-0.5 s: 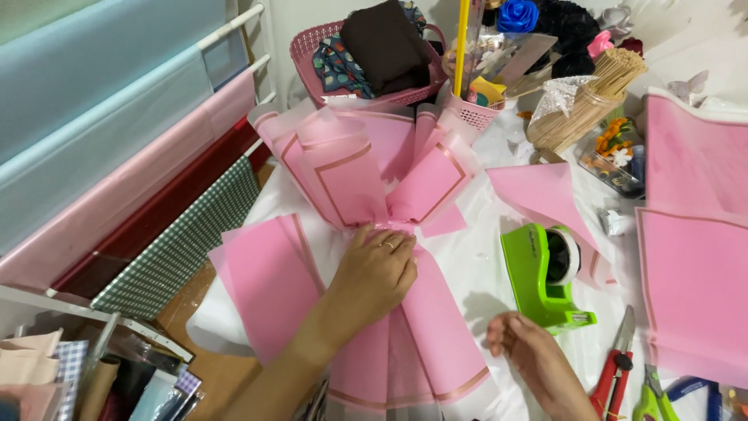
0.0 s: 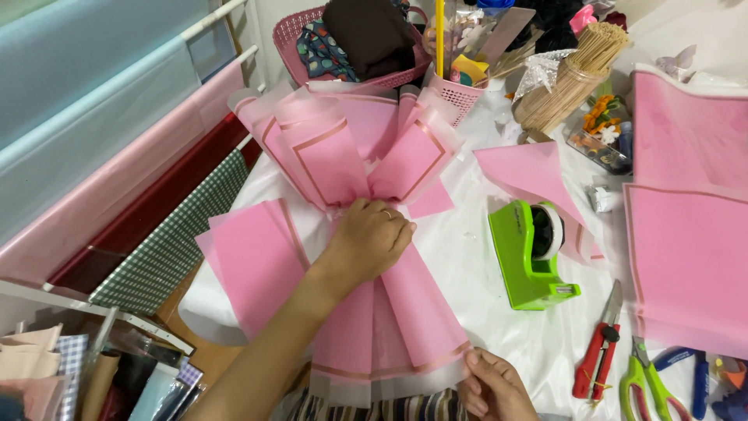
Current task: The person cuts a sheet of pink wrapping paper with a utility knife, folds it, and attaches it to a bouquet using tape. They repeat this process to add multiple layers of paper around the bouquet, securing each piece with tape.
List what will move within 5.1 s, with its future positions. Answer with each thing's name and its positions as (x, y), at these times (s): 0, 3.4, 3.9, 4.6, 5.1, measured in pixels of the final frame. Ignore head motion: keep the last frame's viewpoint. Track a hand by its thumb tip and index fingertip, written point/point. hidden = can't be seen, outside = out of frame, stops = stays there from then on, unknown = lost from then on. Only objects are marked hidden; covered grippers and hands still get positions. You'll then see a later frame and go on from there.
pink paper-wrapped bouquet: (372, 210) (361, 227) stops
pink wrapping sheet with gold border: (257, 267) (266, 263) (274, 279) (450, 287) (442, 301)
left hand: (410, 227)/(392, 246) (230, 279)/(230, 283) (237, 302)/(237, 295) (397, 261)/(403, 232) (378, 236)/(392, 216)
right hand: (469, 356)/(471, 375) (462, 359)/(443, 338) (486, 396)/(468, 390) (489, 352)/(492, 327) (482, 360)/(481, 346)

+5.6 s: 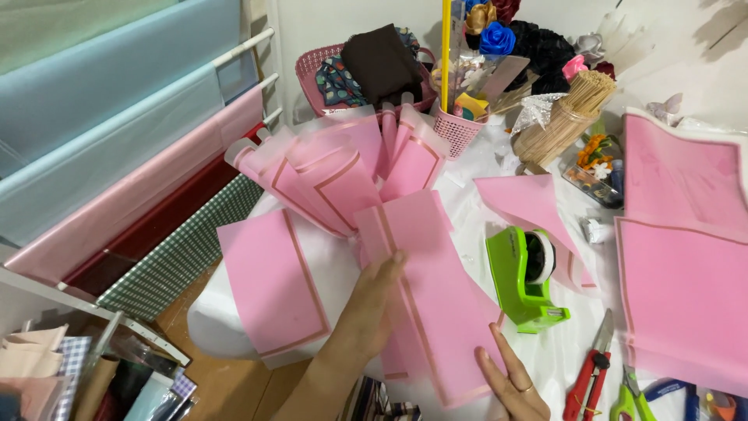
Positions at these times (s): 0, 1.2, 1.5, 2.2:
pink wrapping sheet with gold border: (435, 298) (449, 334) (433, 331) (360, 302)
left hand: (400, 253)/(415, 247) (455, 294)/(471, 280) (445, 273)/(440, 286) (348, 222)/(352, 225)
right hand: (498, 400)/(475, 354) (486, 277)/(488, 258) (468, 282)/(468, 273) (448, 397)/(421, 358)

